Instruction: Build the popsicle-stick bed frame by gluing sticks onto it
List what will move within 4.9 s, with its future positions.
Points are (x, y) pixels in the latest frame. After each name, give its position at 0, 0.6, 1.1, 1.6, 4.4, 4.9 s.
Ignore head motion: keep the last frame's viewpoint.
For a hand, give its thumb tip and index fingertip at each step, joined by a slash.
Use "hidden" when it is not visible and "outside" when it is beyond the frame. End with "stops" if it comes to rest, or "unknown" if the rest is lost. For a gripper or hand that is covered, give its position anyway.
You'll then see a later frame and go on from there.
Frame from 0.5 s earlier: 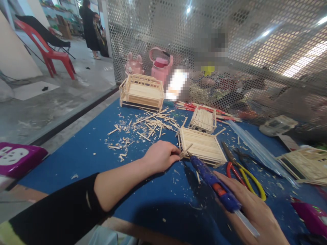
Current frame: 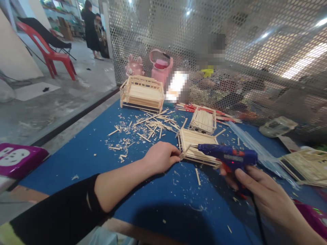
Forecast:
blue hot glue gun: (232, 158) (249, 188) (240, 187) (246, 179) (214, 136) (215, 138)
unfinished stick bed frame: (200, 145) (206, 147) (207, 148) (204, 146) (205, 163) (206, 163)
left hand: (178, 158)/(181, 158) (195, 145)/(191, 146) (198, 142)/(189, 146) (171, 138)/(171, 139) (189, 127)/(187, 126) (190, 127)/(188, 127)
right hand: (232, 168)/(222, 176) (243, 198)/(227, 196) (238, 202)/(222, 184) (246, 192)/(228, 184) (221, 138)/(216, 154) (222, 141)/(225, 159)

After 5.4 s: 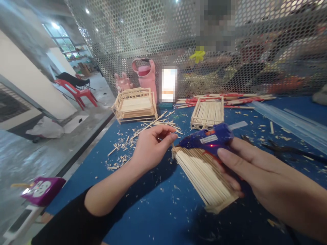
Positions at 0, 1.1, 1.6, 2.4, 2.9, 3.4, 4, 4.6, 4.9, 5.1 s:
blue hot glue gun: (209, 140) hidden (280, 63) (213, 111) stops
unfinished stick bed frame: (205, 177) (210, 176) (208, 172) (207, 179) (204, 182) (204, 181) (208, 181) (207, 157) (204, 159) (203, 160)
short wooden stick: (198, 197) (198, 197) (198, 197) (198, 197) (198, 197) (198, 197) (198, 197) (198, 197) (198, 199) (177, 200)
left hand: (176, 135)/(177, 134) (165, 133)/(171, 136) (172, 143)/(174, 143) (172, 143)/(177, 143) (172, 143)/(179, 143) (172, 142)/(177, 143) (160, 155)/(163, 153) (184, 178)/(187, 172) (195, 189)/(194, 187) (173, 184)/(175, 189)

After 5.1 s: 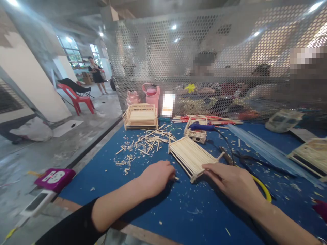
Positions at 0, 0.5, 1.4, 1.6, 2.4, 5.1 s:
short wooden stick: (176, 178) (186, 184) (186, 195) (184, 196) (180, 193) hidden
left hand: (171, 176)/(172, 181) (192, 174)/(180, 173) (173, 136)/(171, 135) (174, 137)/(172, 136) (172, 137)/(172, 137) (173, 139)/(174, 134)
right hand: (208, 168)/(201, 169) (188, 182)/(183, 184) (185, 185)/(180, 190) (184, 187)/(179, 193) (182, 187)/(177, 187) (206, 178)/(205, 188)

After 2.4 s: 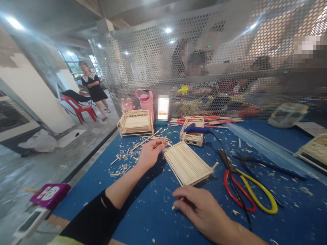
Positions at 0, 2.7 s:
right hand: (176, 200)/(171, 200) (202, 188)/(201, 199)

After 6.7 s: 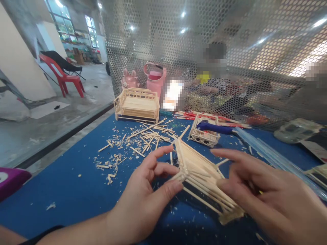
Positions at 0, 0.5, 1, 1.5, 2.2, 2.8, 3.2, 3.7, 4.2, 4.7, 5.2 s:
unfinished stick bed frame: (204, 178) (202, 179) (208, 173) (209, 180) (211, 183) (210, 184) (210, 184) (211, 178) (209, 171) (209, 170) (212, 170)
left hand: (183, 180)/(171, 150) (174, 179)/(170, 151) (184, 188)/(184, 148) (192, 197)/(191, 157) (193, 198)/(193, 158) (192, 197)/(193, 157) (192, 197)/(193, 158) (192, 197)/(191, 158) (191, 194)/(193, 161) (192, 194)/(190, 160) (190, 196)/(189, 163)
right hand: (225, 180)/(213, 160) (207, 162)/(196, 158) (200, 177)/(196, 182) (200, 185)/(202, 185) (204, 181)/(201, 188) (197, 184)/(196, 183) (200, 180)/(199, 191) (199, 182)/(197, 193) (199, 186)/(196, 191) (198, 186)/(195, 191) (196, 184)/(194, 193)

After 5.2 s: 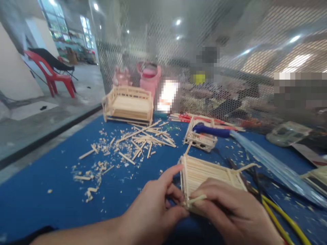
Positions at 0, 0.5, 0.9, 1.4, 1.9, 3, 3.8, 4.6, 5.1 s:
unfinished stick bed frame: (211, 180) (216, 182) (217, 183) (218, 186) (213, 184) (220, 195) (206, 179) (194, 179) (193, 181)
left hand: (187, 213)/(185, 170) (185, 215)/(177, 165) (187, 214)/(177, 166) (187, 215)/(183, 169) (188, 216)/(188, 170) (187, 219)/(184, 161) (173, 189)/(168, 146) (160, 162)/(155, 135) (159, 160)/(160, 135)

